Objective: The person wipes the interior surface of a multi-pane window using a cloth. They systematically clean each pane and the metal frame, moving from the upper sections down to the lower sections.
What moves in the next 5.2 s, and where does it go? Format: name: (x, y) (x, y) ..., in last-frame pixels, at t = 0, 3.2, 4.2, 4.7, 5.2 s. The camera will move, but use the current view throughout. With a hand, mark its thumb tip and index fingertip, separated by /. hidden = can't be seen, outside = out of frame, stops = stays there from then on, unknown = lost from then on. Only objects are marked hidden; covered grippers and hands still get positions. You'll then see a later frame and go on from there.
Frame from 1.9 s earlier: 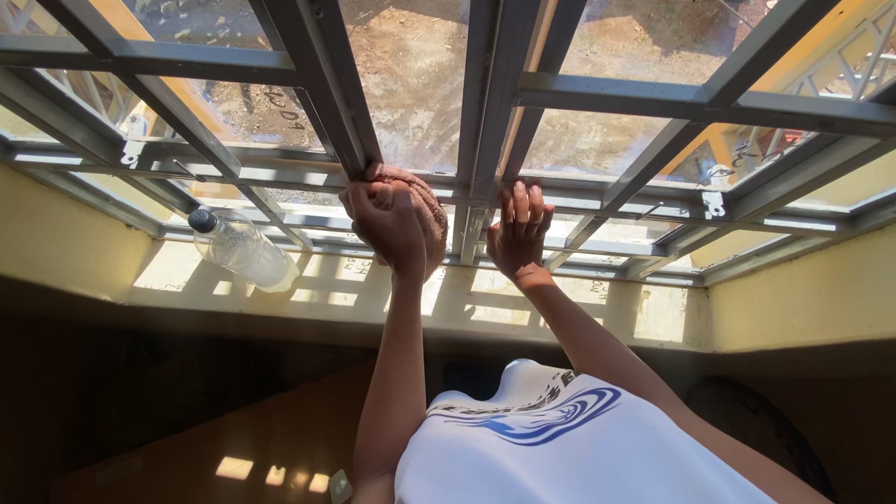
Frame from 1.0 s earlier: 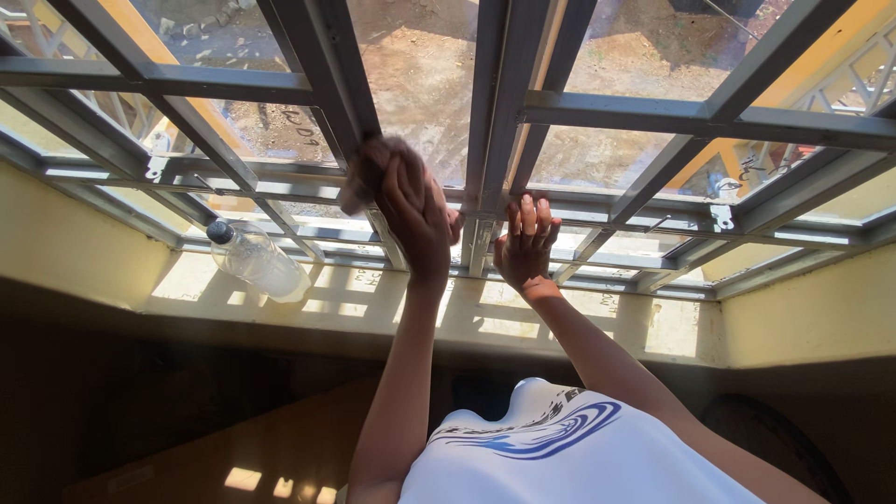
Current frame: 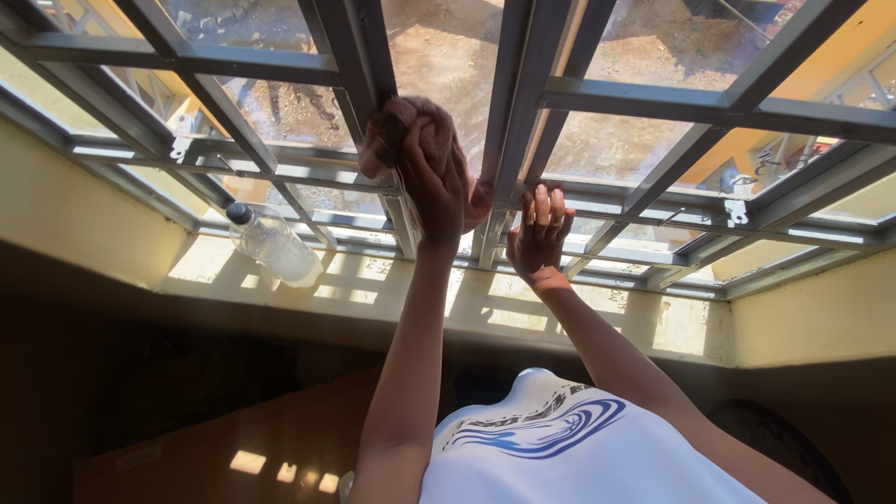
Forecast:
pinkish-brown cleaning cloth: (417, 147) outside hidden hidden outside
left hand: (443, 149)/(423, 120) outside outside outside outside
right hand: (521, 226)/(529, 194) outside unknown

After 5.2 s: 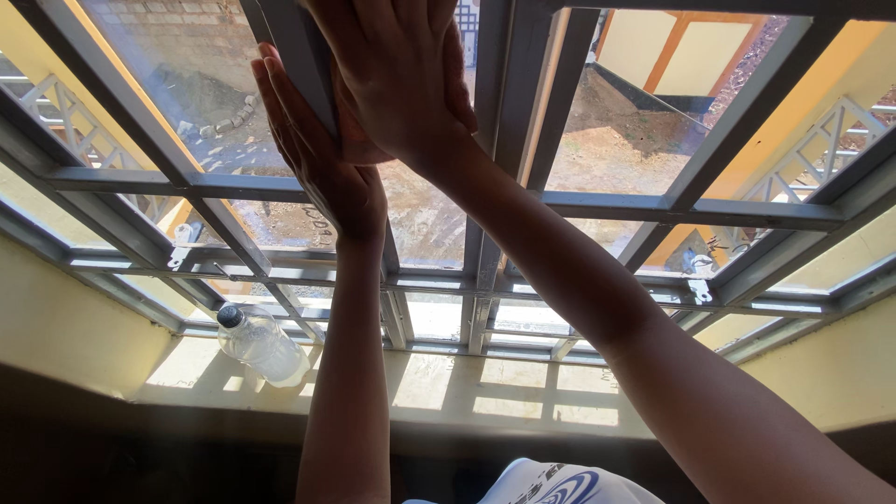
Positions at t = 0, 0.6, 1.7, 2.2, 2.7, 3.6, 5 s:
pinkish-brown cleaning cloth: (399, 77) (391, 98) (435, 75) (419, 100) (441, 68) (433, 231) (466, 277)
left hand: (358, 109)/(274, 73) (332, 119)/(280, 69) (351, 125)/(289, 73) (347, 112)/(280, 72) (347, 118)/(286, 69) (338, 125)/(290, 69) (346, 133)/(291, 83)
right hand: (331, 15)/outside (353, 131)/(337, 88) (402, 66)/(373, 13) (413, 120)/(363, 76) (417, 43)/outside (416, 239)/(398, 205) (481, 213)/(461, 194)

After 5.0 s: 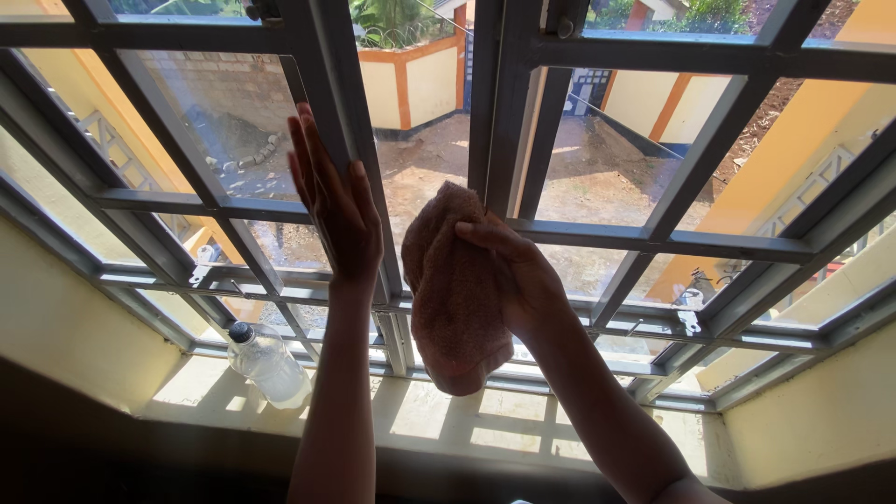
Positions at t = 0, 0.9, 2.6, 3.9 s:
pinkish-brown cleaning cloth: (454, 291) (465, 283) hidden outside
left hand: (351, 162)/(307, 119) (379, 220)/(386, 215) (342, 124)/(287, 80) (337, 124)/(287, 82)
right hand: (467, 232)/(451, 216) (478, 263)/(489, 201) unknown

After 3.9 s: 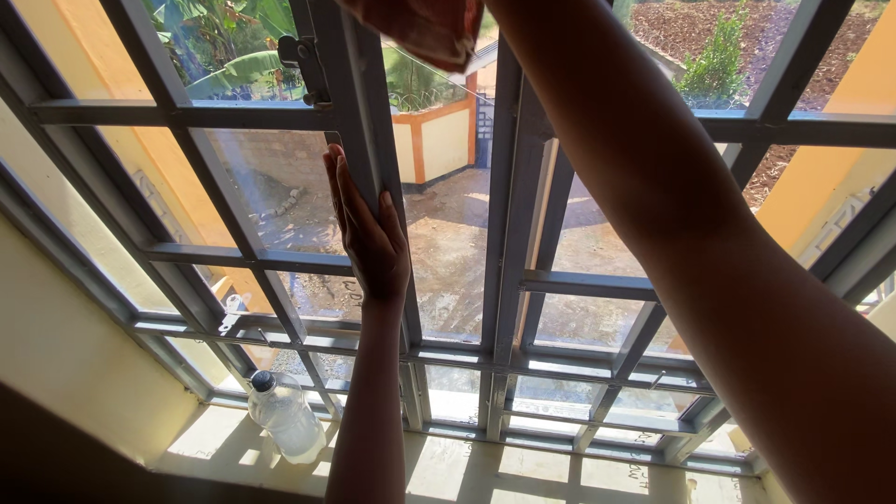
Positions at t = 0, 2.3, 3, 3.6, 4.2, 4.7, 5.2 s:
pinkish-brown cleaning cloth: (427, 28) (404, 135) (441, 270) (447, 340) (445, 303) (459, 258) (443, 282)
right hand: (379, 28)/outside (365, 45)/(381, 4) (416, 289)/(408, 262) (433, 353)/(412, 321) (425, 321)/(414, 293) (407, 275)/(431, 235) (419, 301)/(420, 287)

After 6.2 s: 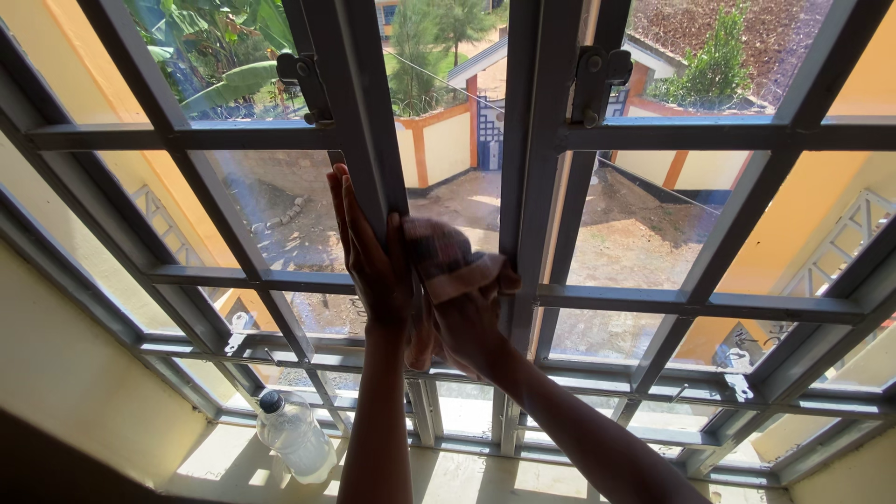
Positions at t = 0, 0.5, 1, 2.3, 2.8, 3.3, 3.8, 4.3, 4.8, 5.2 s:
pinkish-brown cleaning cloth: (454, 273) (469, 311) (592, 278) (621, 308) (490, 381) (443, 481) (453, 405) (476, 409) (454, 436) (514, 423)
left hand: (390, 214)/(346, 177) (389, 216)/(344, 182) (388, 216)/(345, 181) (535, 273)/(528, 227) (435, 389)/(481, 361) (421, 441)/(437, 423) (457, 401)/(470, 400) (499, 416)/(496, 406) (460, 425)/(470, 441) (549, 439)/(543, 433)
right hand: (430, 302)/(426, 276) (448, 345)/(448, 307) (524, 274)/(585, 228) (584, 315)/(590, 291) (487, 409)/(464, 378) (525, 439)/(517, 415) (508, 464)/(503, 447) (528, 446)/(526, 414) (521, 454)/(525, 439) (530, 455)/(526, 436)

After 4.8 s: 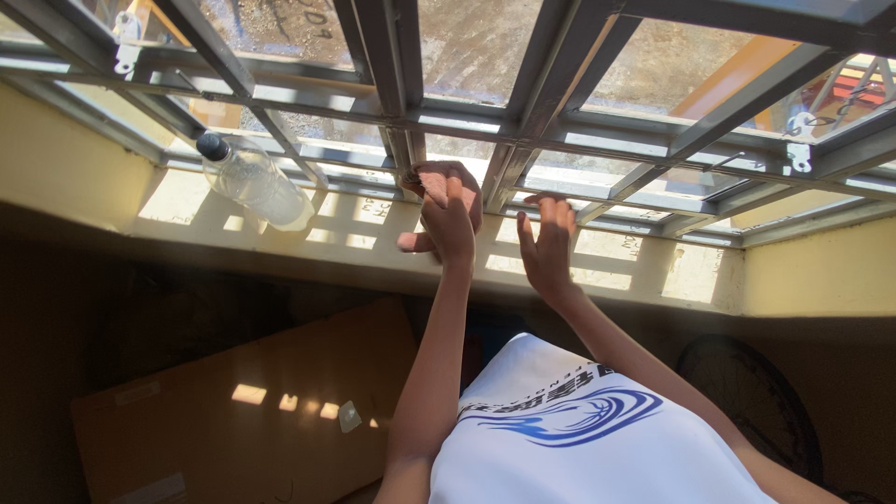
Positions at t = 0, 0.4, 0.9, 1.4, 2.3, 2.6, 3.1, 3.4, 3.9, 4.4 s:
pinkish-brown cleaning cloth: (445, 193) (524, 187) (590, 205) (556, 233) (594, 217) (569, 201) (564, 203) (574, 202) (558, 208) (589, 218)
left hand: (453, 182)/(463, 200) (569, 212)/(563, 203) (585, 201)/(559, 180) (635, 234)/(648, 228) (584, 166)/(550, 92) (561, 159)/(537, 103) (560, 154)/(529, 110) stops
right hand: (521, 218)/(527, 203) (533, 221)/(530, 201) (621, 203)/(626, 175) (592, 237)/(580, 226) (575, 203)/(554, 186) (553, 216)/(564, 190) (529, 222)/(539, 201) (527, 211)/(542, 193) (517, 217)/(532, 188) (556, 227)/(579, 201)

